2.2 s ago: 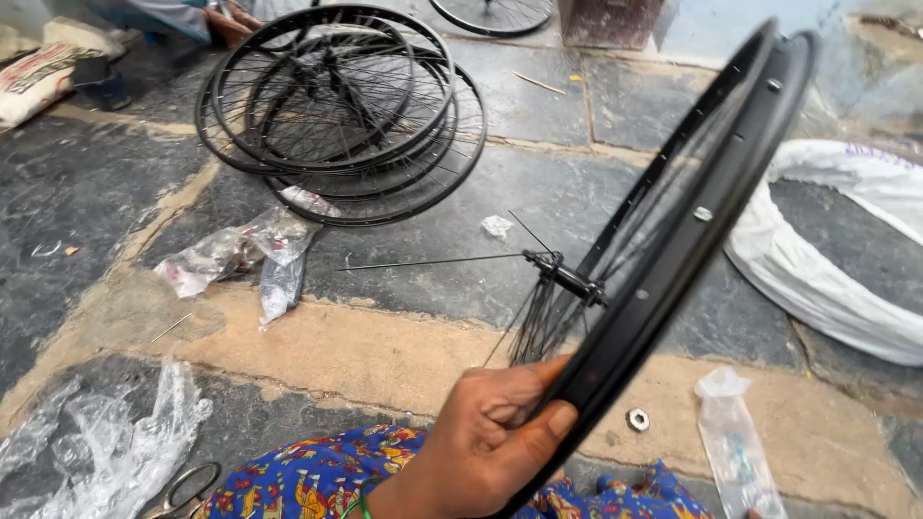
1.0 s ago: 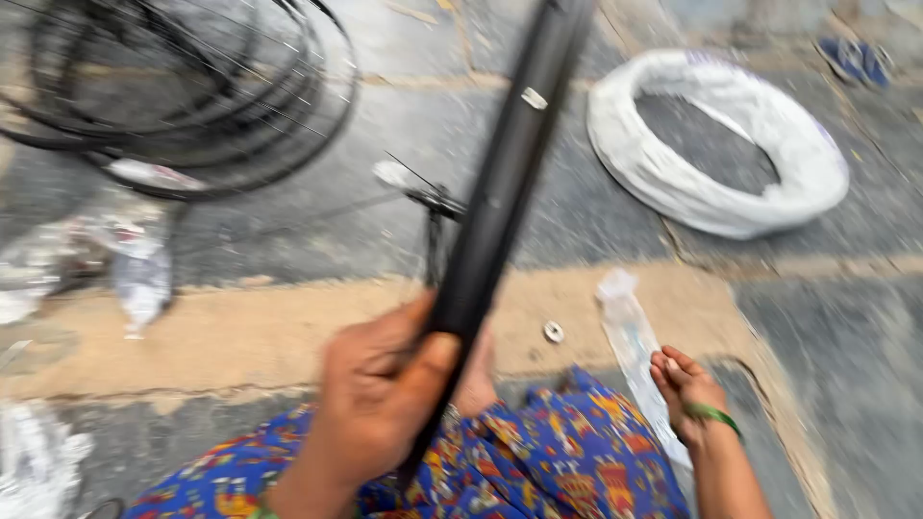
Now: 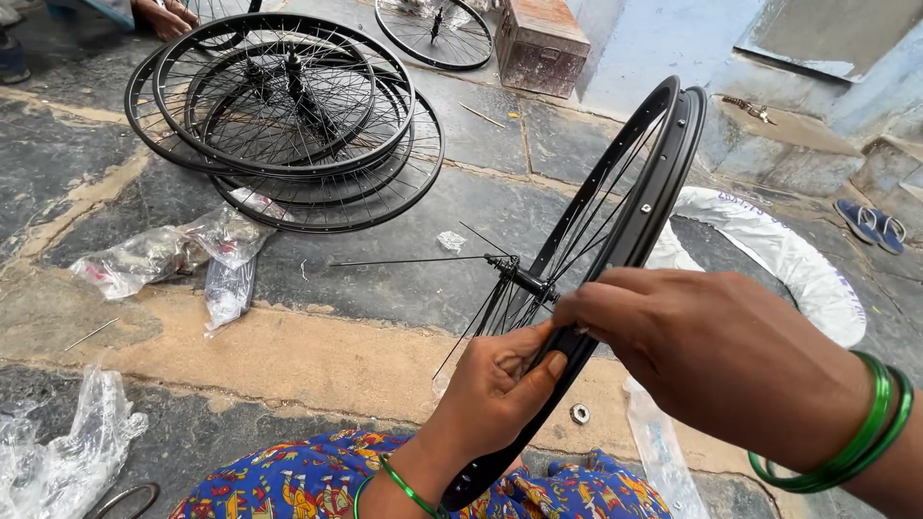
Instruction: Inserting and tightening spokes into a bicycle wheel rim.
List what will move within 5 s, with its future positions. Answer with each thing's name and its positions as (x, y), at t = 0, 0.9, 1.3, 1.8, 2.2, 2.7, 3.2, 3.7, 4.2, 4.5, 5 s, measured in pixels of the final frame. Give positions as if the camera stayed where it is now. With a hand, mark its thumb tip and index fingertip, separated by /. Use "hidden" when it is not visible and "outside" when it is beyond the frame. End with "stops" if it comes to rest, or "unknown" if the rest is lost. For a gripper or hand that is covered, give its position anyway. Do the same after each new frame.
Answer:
black spoked bicycle wheel: (584, 267) (576, 268) (572, 270) (595, 269) (588, 270) (593, 255) (608, 256) (605, 261) (615, 260) (603, 260) (598, 265)
left hand: (562, 362)/(578, 330) (567, 367)/(570, 370) (565, 368)/(572, 363) (562, 366)/(569, 353) (560, 337)/(559, 343) (545, 346)/(542, 329) (548, 352)/(552, 331) (548, 357)/(548, 333) (540, 359)/(547, 332) (540, 361)/(543, 341) (432, 366)/(434, 344)
right hand: (608, 342)/(571, 318) (594, 359)/(564, 326) (576, 351)/(567, 332) (574, 350)/(571, 333) (566, 336)/(555, 318) (539, 337)/(523, 328) (551, 340)/(551, 329) (546, 353)/(565, 335) (552, 340)/(565, 332) (537, 350)/(563, 342) (554, 344)/(563, 341)

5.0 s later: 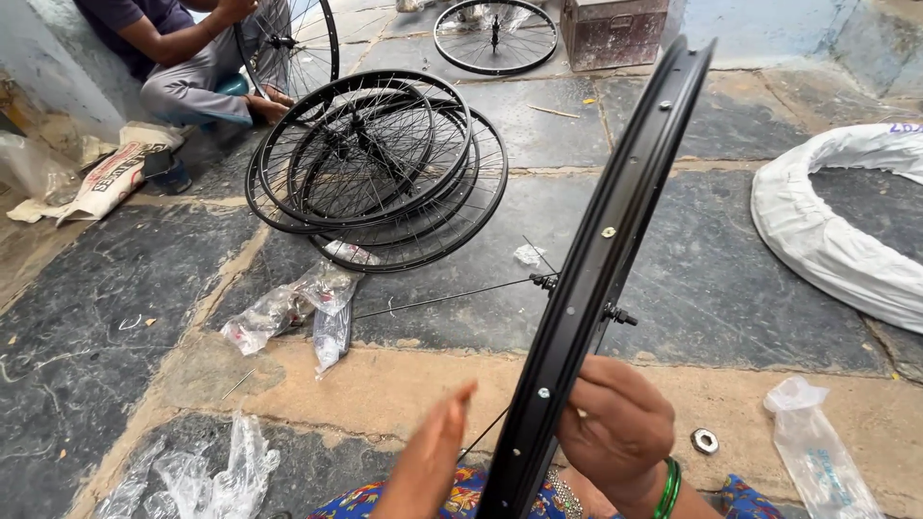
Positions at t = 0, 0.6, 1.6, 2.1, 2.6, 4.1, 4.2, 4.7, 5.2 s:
black spoked bicycle wheel: (591, 281) (583, 295) (594, 296) (573, 289) (558, 299) (557, 364) (552, 371) (555, 344) (610, 317)
left hand: (450, 406)/(463, 377) (509, 493)/(529, 451) (517, 468)/(537, 437) (466, 459)/(485, 427) (410, 416)/(445, 407) (548, 479)/(557, 482) (540, 487)/(556, 470) (517, 449)/(539, 434) (528, 440)/(517, 421)
right hand: (549, 381)/(557, 377) (563, 367)/(547, 348) (578, 323)/(583, 320) (681, 418)/(695, 390) outside (523, 510)/(491, 460) (519, 517)/(489, 468) (567, 429)/(544, 407) (551, 426)/(533, 407)

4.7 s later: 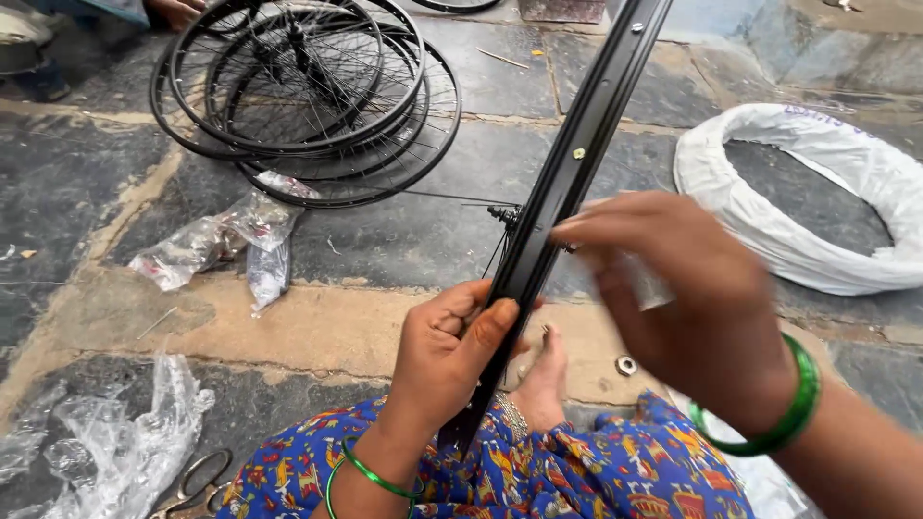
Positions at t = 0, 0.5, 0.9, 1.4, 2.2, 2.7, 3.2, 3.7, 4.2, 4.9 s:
black spoked bicycle wheel: (548, 216) (591, 200) (595, 192) (594, 193) (593, 196) (592, 202) (605, 201) (586, 205) (597, 209) (585, 190)
left hand: (511, 309)/(527, 301) (515, 309)/(506, 292) (499, 322)/(493, 307) (503, 323)/(497, 306) (511, 323)/(510, 303) (497, 332)/(499, 319) (497, 331)/(502, 319) (495, 324)/(491, 303) (479, 335)/(482, 330) (474, 335)/(470, 319)
right hand: (578, 261)/(562, 238) (537, 295)/(523, 277) (535, 302)/(543, 282) (536, 301)/(530, 281) (538, 303)/(530, 274) (539, 311)/(551, 302) (578, 283)/(540, 249) (589, 280)/(562, 248) (559, 312)/(546, 289) (533, 304)/(542, 273)

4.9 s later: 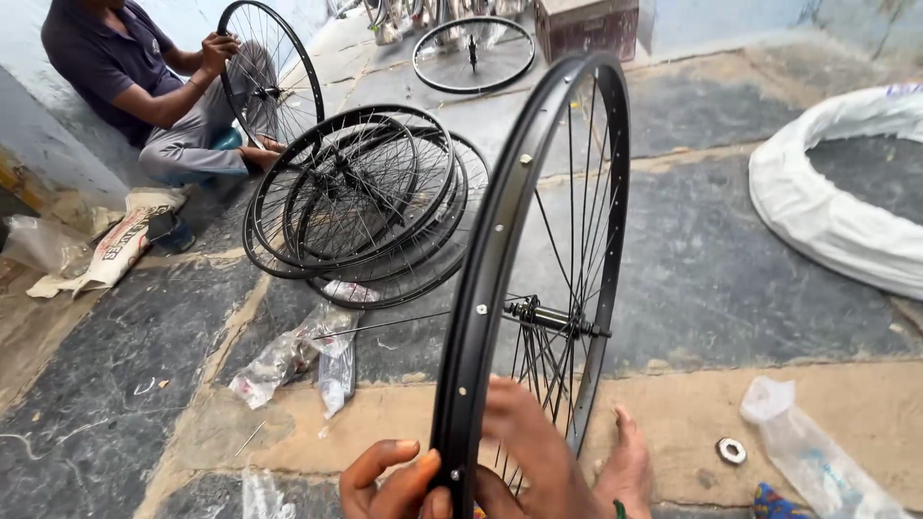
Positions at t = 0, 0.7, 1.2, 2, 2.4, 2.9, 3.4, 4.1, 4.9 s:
black spoked bicycle wheel: (537, 296) (515, 301) (520, 303) (616, 229) (549, 239) (517, 307) (513, 307) (527, 282) (531, 285)
left hand: (439, 476)/(431, 460) (451, 428)/(416, 404) (489, 404)/(414, 355) (335, 388)/(324, 352) (375, 316)/(285, 244) (421, 376)/(383, 308) (430, 413)/(372, 341) (448, 409)/(388, 342) (466, 400)/(400, 331)
right hand: (470, 455)/(468, 420) (470, 413)/(449, 390) (514, 370)/(523, 360) (713, 84)/(688, 17) (669, 71)/(635, 33) (610, 219)/(613, 159) (582, 295)/(571, 277) (576, 293)/(600, 285) (600, 250)/(627, 199)

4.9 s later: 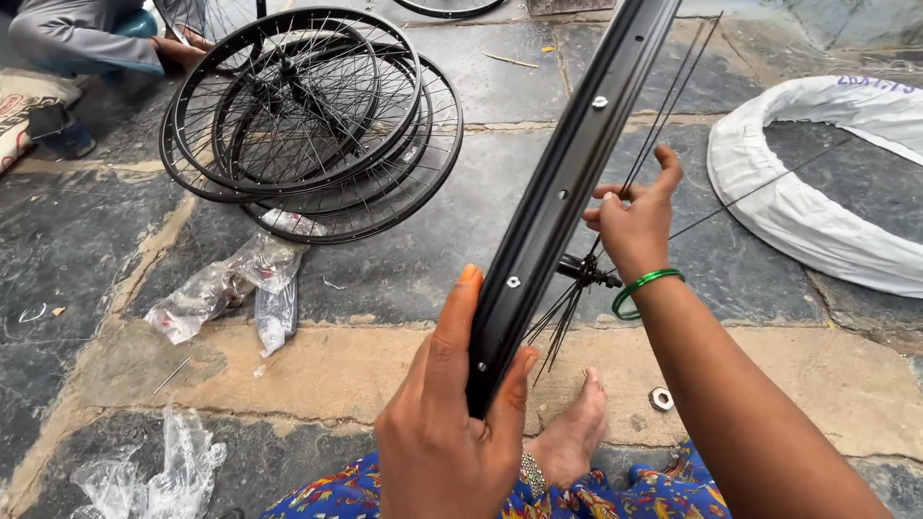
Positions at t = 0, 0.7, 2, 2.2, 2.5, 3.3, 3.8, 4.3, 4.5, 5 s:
black spoked bicycle wheel: (562, 231) (550, 234) (541, 238) (537, 238) (534, 242) (621, 247) (600, 246) (572, 245) (619, 249) (585, 239)
left hand: (530, 354)/(459, 270) (509, 350)/(445, 273) (491, 349)/(427, 273) (483, 348)/(420, 273) (455, 343)/(397, 269) (511, 301)/(530, 266) (529, 286)/(524, 258) (542, 264)/(531, 244) (559, 255)/(546, 236) (510, 210)/(502, 190)
right hand: (612, 201)/(649, 150) (613, 184)/(597, 187) (552, 208)/(601, 163) (554, 216)/(567, 211) (601, 188)/(595, 200) (564, 290)/(557, 280) (549, 295)/(543, 276) (725, 254)/(770, 225) (621, 361)/(612, 362) (611, 346)/(595, 343)

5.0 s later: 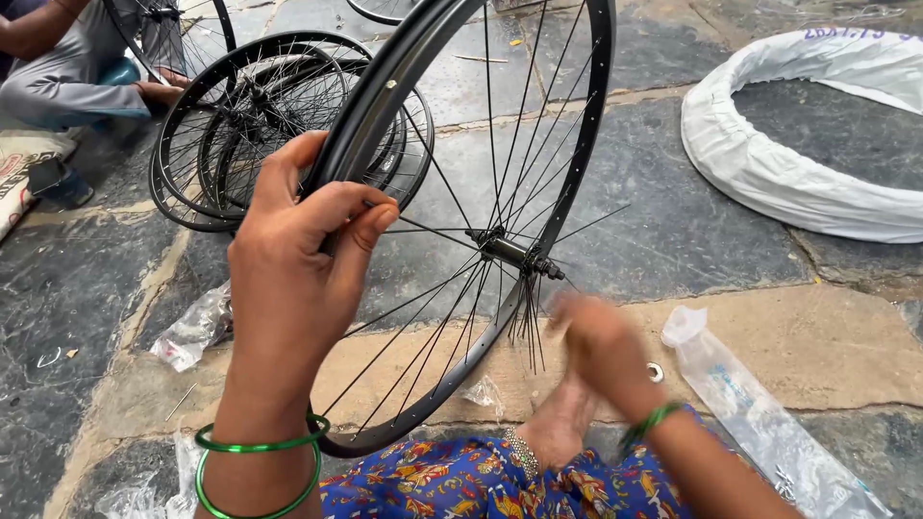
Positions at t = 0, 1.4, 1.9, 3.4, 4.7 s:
black spoked bicycle wheel: (469, 231) (466, 229) (462, 228) (504, 254) (521, 238)
left hand: (389, 211)/(378, 194) (390, 224)/(375, 207) (399, 228)/(374, 208) (354, 369)/(299, 291) (336, 317)/(353, 296)
right hand: (571, 329)/(554, 328) (568, 250)/(553, 204) (491, 250)/(487, 249) (533, 269)/(516, 294) (520, 285)/(505, 295)

